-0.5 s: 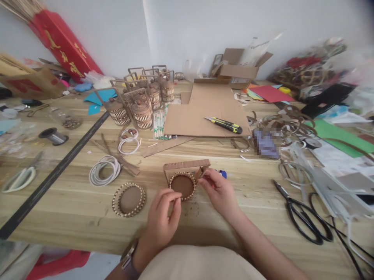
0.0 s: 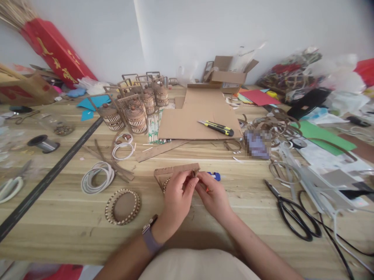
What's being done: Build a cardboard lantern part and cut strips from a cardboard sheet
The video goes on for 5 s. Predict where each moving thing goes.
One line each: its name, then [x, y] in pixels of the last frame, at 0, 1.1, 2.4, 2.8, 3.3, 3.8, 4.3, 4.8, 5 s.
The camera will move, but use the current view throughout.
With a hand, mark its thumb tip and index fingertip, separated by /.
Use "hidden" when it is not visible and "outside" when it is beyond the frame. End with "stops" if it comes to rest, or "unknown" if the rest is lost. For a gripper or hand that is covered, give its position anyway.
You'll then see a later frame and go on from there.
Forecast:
woven cardboard basket with handle: [171, 178] [167, 180] [174, 179] [178, 182] [181, 184] stops
black scissors: [291, 212] hidden [287, 203] [290, 212] [255, 220] [232, 214] [225, 212] [220, 211] [219, 212]
left hand: [194, 177]/[196, 174] [194, 178]/[198, 175] [189, 175]/[189, 172] [186, 172]/[186, 169] [188, 172]/[186, 168] [192, 174]/[189, 171] [194, 175]/[191, 173] [194, 176]/[193, 175] [193, 177]/[193, 177]
right hand: [193, 181]/[190, 185] [194, 165]/[198, 173] [278, 198]/[273, 194] [290, 216]/[287, 202] [258, 221]/[218, 212] [226, 197]/[206, 213] [220, 190]/[194, 205] [212, 183]/[187, 201] [211, 182]/[188, 202]

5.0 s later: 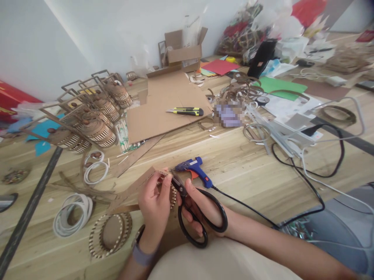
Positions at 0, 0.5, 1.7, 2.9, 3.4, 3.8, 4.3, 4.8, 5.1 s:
woven cardboard basket with handle: [157, 191] [155, 191] [143, 188] [142, 189] [142, 189] [148, 186] [151, 188] stops
black scissors: [193, 206] [192, 209] [230, 162] stops
blue hot glue gun: [194, 168] [194, 168] [196, 168] [206, 156] [210, 151] [217, 161] [207, 183] [199, 179] [198, 179]
left hand: [168, 175]/[169, 174] [164, 175]/[166, 174] [165, 177]/[169, 173] [164, 179]/[169, 175] [165, 178]/[169, 175] [163, 179]/[165, 178] [162, 178]/[160, 176] stops
right hand: [185, 174]/[171, 201] [181, 178]/[176, 204] [199, 176]/[202, 173] [202, 170]/[206, 168] [202, 163]/[202, 161] [207, 170]/[205, 168] [203, 187]/[199, 196] [191, 179]/[193, 193] [191, 179]/[194, 193]

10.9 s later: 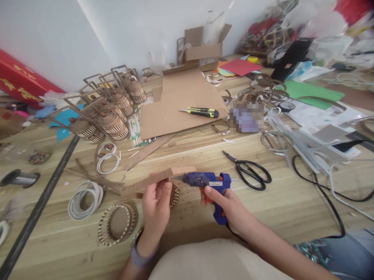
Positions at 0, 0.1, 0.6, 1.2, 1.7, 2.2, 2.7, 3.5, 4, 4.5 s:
woven cardboard basket with handle: [162, 187] [162, 187] [162, 186] [162, 187] [162, 186] [162, 186] [163, 187] [162, 186] [160, 186] [154, 184]
blue hot glue gun: [211, 186] [209, 186] [208, 184] [208, 185] [211, 187] [210, 188] [208, 186] [222, 178] stops
right hand: [204, 184]/[204, 200] [203, 184]/[203, 200] [201, 184]/[200, 197] [202, 184]/[205, 196] [203, 186]/[208, 200] [203, 187]/[209, 202] [200, 186]/[202, 197] [221, 168]/[224, 172] [185, 178]/[178, 175] [175, 184]/[175, 181]

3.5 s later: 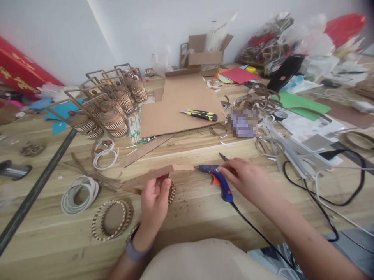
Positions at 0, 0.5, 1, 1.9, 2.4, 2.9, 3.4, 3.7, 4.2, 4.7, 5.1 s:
woven cardboard basket with handle: [160, 182] [156, 182] [150, 181] [147, 181] [146, 182] [147, 181] [146, 181] [152, 184] stops
left hand: [169, 177]/[167, 175] [170, 176]/[169, 173] [170, 178]/[170, 175] [170, 179]/[171, 176] [168, 179]/[171, 175] [173, 177]/[174, 174] [172, 178]/[175, 174] [171, 188]/[176, 186] [176, 202]/[178, 193] [174, 197]/[179, 187] [172, 197]/[178, 188]
right hand: [217, 169]/[220, 173] [183, 176]/[176, 172] [173, 181]/[173, 179] [170, 180]/[171, 181] [172, 181]/[173, 181] [170, 181]/[173, 182] [171, 182]/[175, 183] [170, 194]/[174, 190] [170, 197]/[171, 201] stops

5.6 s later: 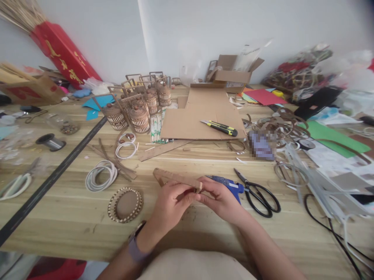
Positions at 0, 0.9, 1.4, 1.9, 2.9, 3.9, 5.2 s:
woven cardboard basket with handle: [175, 183] [183, 186] [180, 187] [183, 181] stops
round woven cardboard tray: [125, 205] [125, 205] [135, 208] [184, 198] [179, 186] [179, 182] [181, 183]
left hand: [199, 192]/[200, 194] [175, 210]/[182, 212] [139, 225]/[139, 228] [189, 216]/[190, 222] [163, 175]/[169, 165] [180, 201]/[177, 174] [186, 199]/[180, 173]
right hand: [193, 197]/[191, 199] [199, 181]/[196, 183] [198, 180]/[196, 179] [215, 199]/[208, 195] [193, 194]/[190, 197] [192, 192]/[188, 194] [187, 196]/[192, 191]

